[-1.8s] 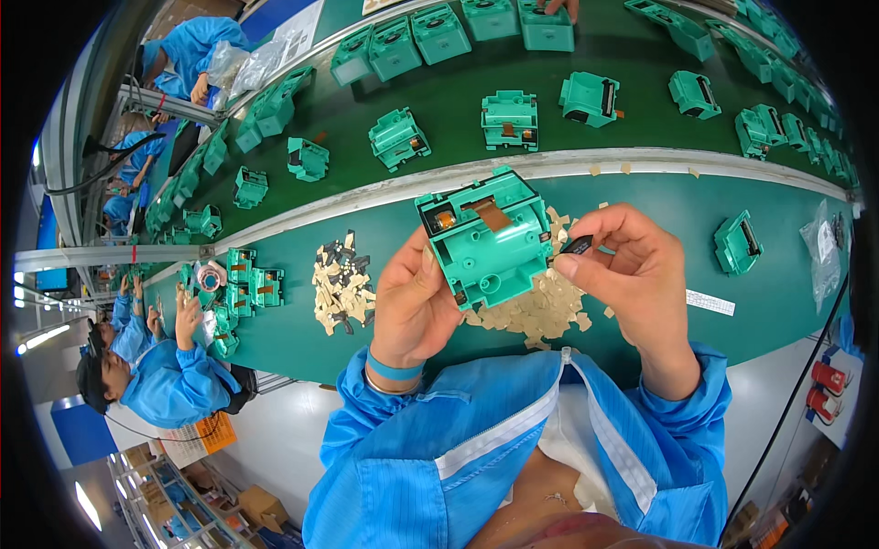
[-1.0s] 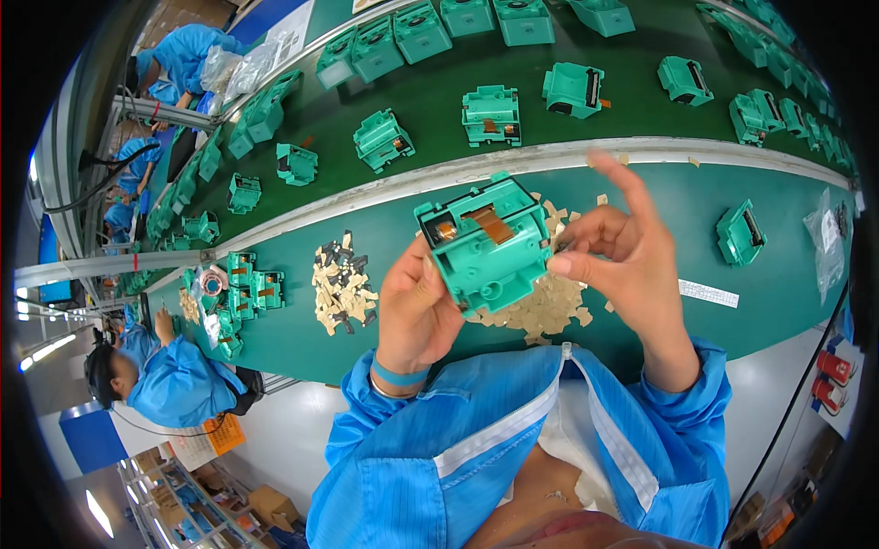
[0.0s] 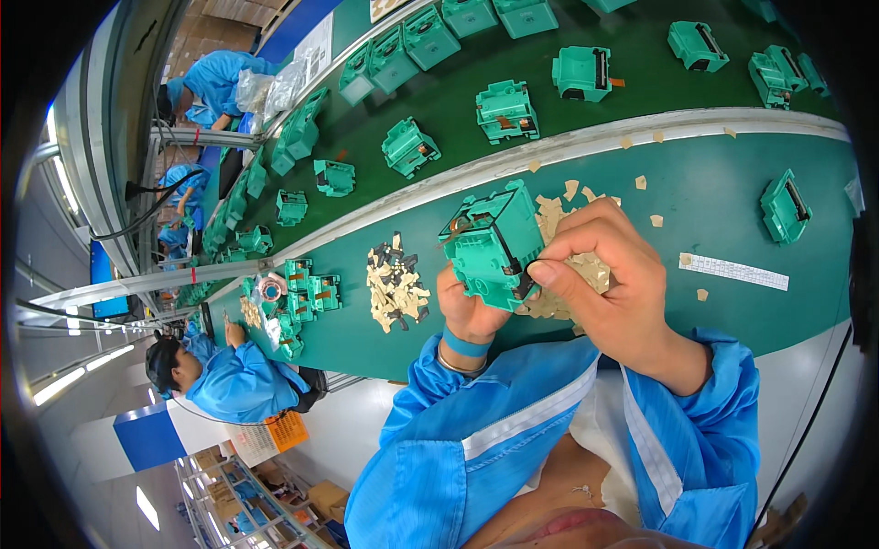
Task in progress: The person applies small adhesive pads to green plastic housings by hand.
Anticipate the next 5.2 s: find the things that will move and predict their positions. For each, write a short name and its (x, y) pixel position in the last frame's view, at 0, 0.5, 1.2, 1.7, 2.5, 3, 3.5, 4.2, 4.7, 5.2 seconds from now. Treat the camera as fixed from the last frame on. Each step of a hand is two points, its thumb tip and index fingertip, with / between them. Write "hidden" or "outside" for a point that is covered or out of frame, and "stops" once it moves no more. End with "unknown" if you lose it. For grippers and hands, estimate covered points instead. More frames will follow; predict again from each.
green plastic housing: (494, 247) (500, 247) (430, 105) (375, 137) stops
small black adhesive pad: hidden hidden hidden (410, 267) (561, 293) (580, 288) (562, 274) (554, 274) (563, 286) (578, 291)
left hand: (450, 255)/(487, 229) (451, 242)/(497, 216) (418, 92)/(418, 95) (417, 269)/(412, 257) (529, 291)/(549, 278) (566, 293)/(569, 281) (539, 282)/(535, 271) (473, 279)/(476, 261) (536, 296)/(540, 281) (546, 306)/(552, 292)
right hand: (540, 267)/(555, 257) (555, 239)/(571, 198) (620, 197)/(617, 184) (617, 213)/(615, 200) (565, 291)/(562, 284) (588, 282)/(579, 268) (597, 281)/(599, 271) (566, 282)/(567, 280) (569, 292)/(565, 274) (585, 302)/(584, 288)

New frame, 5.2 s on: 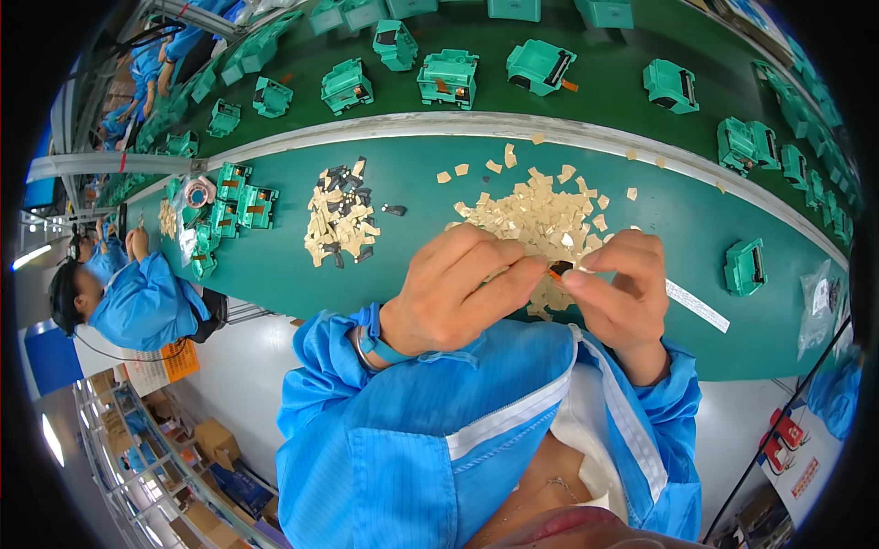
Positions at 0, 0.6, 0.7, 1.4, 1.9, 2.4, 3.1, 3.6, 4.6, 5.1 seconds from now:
green plastic housing: (540, 66) (540, 66) (540, 66) (540, 66) (544, 72) (584, 212) (603, 220) stops
small black adhesive pad: (560, 269) (557, 272) (556, 273) (609, 227) (626, 206) (636, 237) (636, 243) (651, 246) (630, 248) (612, 253)
left hand: (517, 276)/(537, 262) (534, 270)/(543, 270) (533, 268)/(541, 271) (503, 201)/(497, 192) (514, 80)/(525, 70) (479, 202)/(521, 176) (502, 211)/(537, 178) (507, 213)/(532, 179) (502, 216)/(535, 190) (511, 229)/(540, 192)
right hand: (559, 284)/(574, 267) (566, 288)/(565, 279) (564, 288)/(563, 279) (603, 236)/(620, 230) (619, 213)/(629, 193) (625, 248)/(635, 215) (621, 254)/(631, 222) (640, 255)/(651, 223) (642, 246)/(673, 184) (637, 248)/(645, 243)

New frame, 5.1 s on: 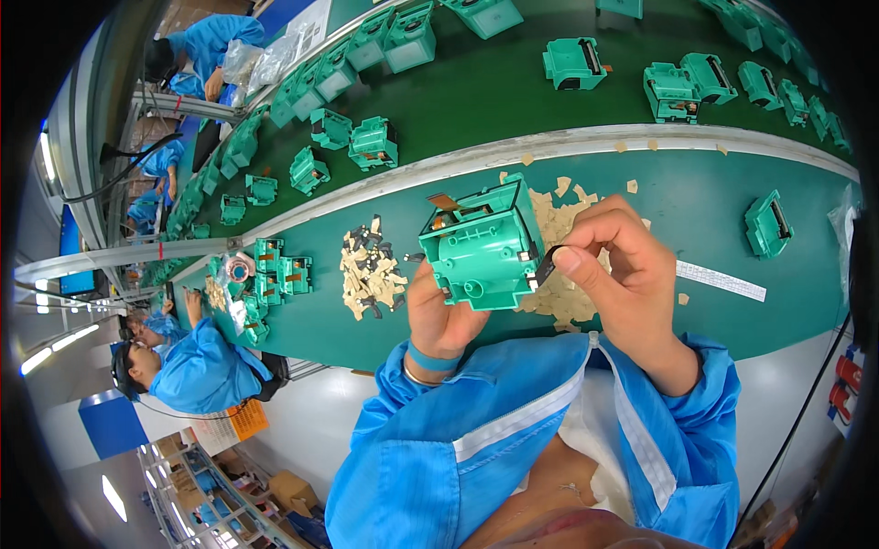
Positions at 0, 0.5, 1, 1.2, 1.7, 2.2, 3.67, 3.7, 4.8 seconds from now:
green plastic housing: (482, 247) (483, 247) (488, 249) (490, 247) (416, 129) (398, 118) stops
small black adhesive pad: (544, 266) (517, 281) (519, 284) (514, 281) hidden hidden hidden hidden hidden
small black adhesive pad: (413, 257) (413, 257) (413, 257) (413, 257) (413, 257) (413, 257) (554, 298) (554, 296) (579, 276)
left hand: (451, 268)/(469, 228) (448, 253)/(475, 230) (463, 274)/(493, 243) (464, 275)/(492, 237) (384, 146)/(388, 119) (425, 229)/(421, 208) (526, 296)/(539, 278) (526, 296)/(540, 279) (552, 273)/(550, 260)
right hand: (559, 257)/(568, 249) (538, 269)/(550, 260) (538, 270)/(554, 261) (539, 265)/(552, 247) (601, 200)/(593, 191) (604, 208)/(601, 198) (557, 286)/(553, 280) (557, 289)/(553, 281) (575, 279)/(585, 261)

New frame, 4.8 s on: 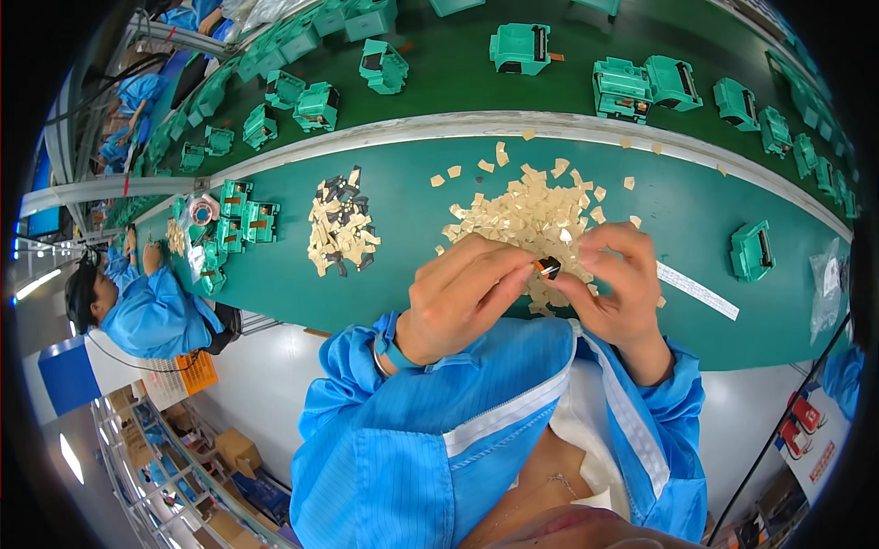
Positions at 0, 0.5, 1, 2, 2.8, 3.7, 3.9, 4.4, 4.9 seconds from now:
green plastic housing: (621, 89) (621, 89) (621, 89) (524, 189) (538, 193) (531, 183) (550, 188) (590, 199) (599, 197)
small black adhesive pad: (547, 266) (538, 273) (566, 261) (631, 231) (631, 223) (586, 225) (606, 234) (587, 236) (590, 232)
left hand: (523, 267)/(523, 253) (530, 267)/(537, 262) (494, 226)/(494, 218) (534, 252)/(501, 182) (551, 262)/(500, 194) (512, 249)/(507, 188) (517, 251)/(520, 198) (509, 231)/(550, 205) (510, 223)/(546, 201)
right hand: (548, 279)/(563, 261) (558, 282)/(554, 265) (596, 103)/(669, 75) (602, 239)/(616, 224) (599, 231)/(611, 214) (625, 262)/(648, 182) (595, 244)/(624, 214) (595, 238)/(612, 236) (601, 233)/(620, 233)

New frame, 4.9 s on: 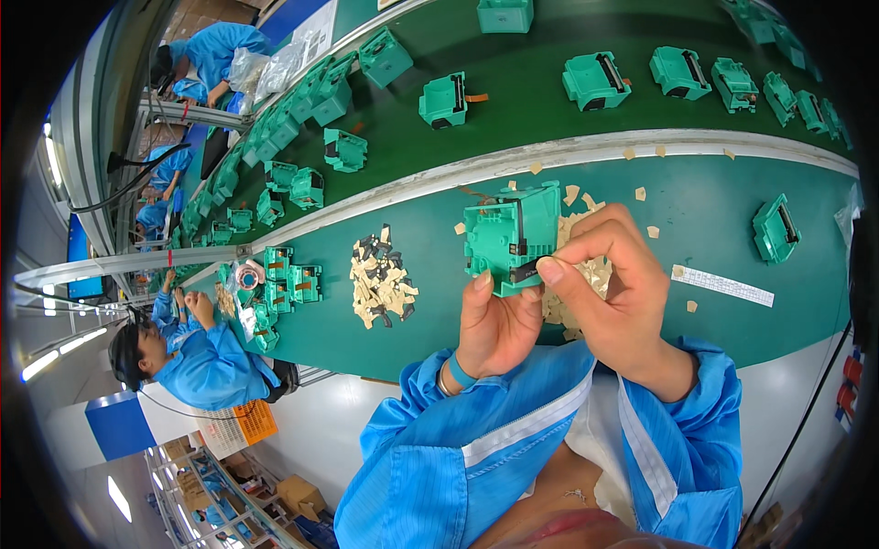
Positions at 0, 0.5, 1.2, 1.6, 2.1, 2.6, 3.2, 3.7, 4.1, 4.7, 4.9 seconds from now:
green plastic housing: (511, 240) (522, 239) (475, 123) (458, 115) stops
small black adhesive pad: hidden hidden hidden hidden hidden (376, 260) (476, 247) (532, 261) (576, 286) (577, 269) (590, 272)
left hand: (474, 271)/(507, 242) (482, 272)/(516, 243) (495, 149)/(468, 127) (503, 153)/(464, 133) (401, 256)/(394, 254) (382, 268)/(365, 240) (402, 266)/(394, 241) (521, 287)/(520, 266) (562, 295)/(563, 279) (552, 277)/(556, 261) (564, 277)/(570, 263)
right hand: (545, 267)/(565, 262) (551, 262)/(570, 263) (631, 195)/(642, 178) (630, 201)/(636, 188) (606, 222)/(609, 214) (578, 257)/(578, 248) (476, 257)/(468, 250) (566, 253)/(539, 241) (583, 282)/(583, 272) (610, 295)/(610, 279) (607, 281)/(607, 264)

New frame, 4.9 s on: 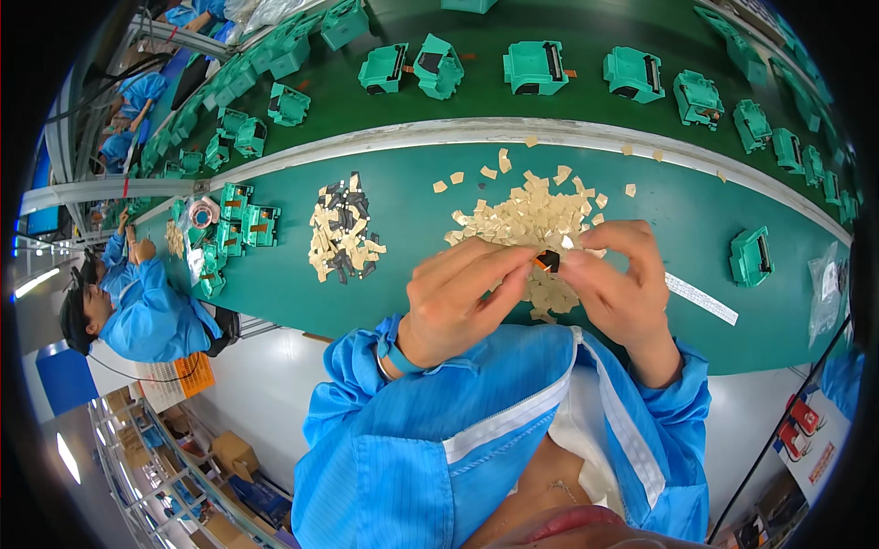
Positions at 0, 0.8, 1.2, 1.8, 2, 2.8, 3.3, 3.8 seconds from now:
green plastic housing: (536, 67) (536, 67) (524, 64) (512, 181) (532, 200) (631, 227) (651, 221) hidden
small black adhesive pad: (547, 261) (590, 234) (564, 198) (576, 263) (590, 275) (618, 241) stops
left hand: (516, 261)/(525, 247) (510, 223)/(499, 210) (510, 92)/(507, 67) (416, 169)/(486, 143) (436, 185)/(500, 156) (507, 237)/(515, 164) (531, 250)/(523, 167) unknown
right hand: (563, 274)/(567, 255) (585, 263)/(603, 227) (571, 250)/(581, 195) (582, 270)/(589, 256) (588, 308)/(601, 288) (604, 250)/(623, 235) stops

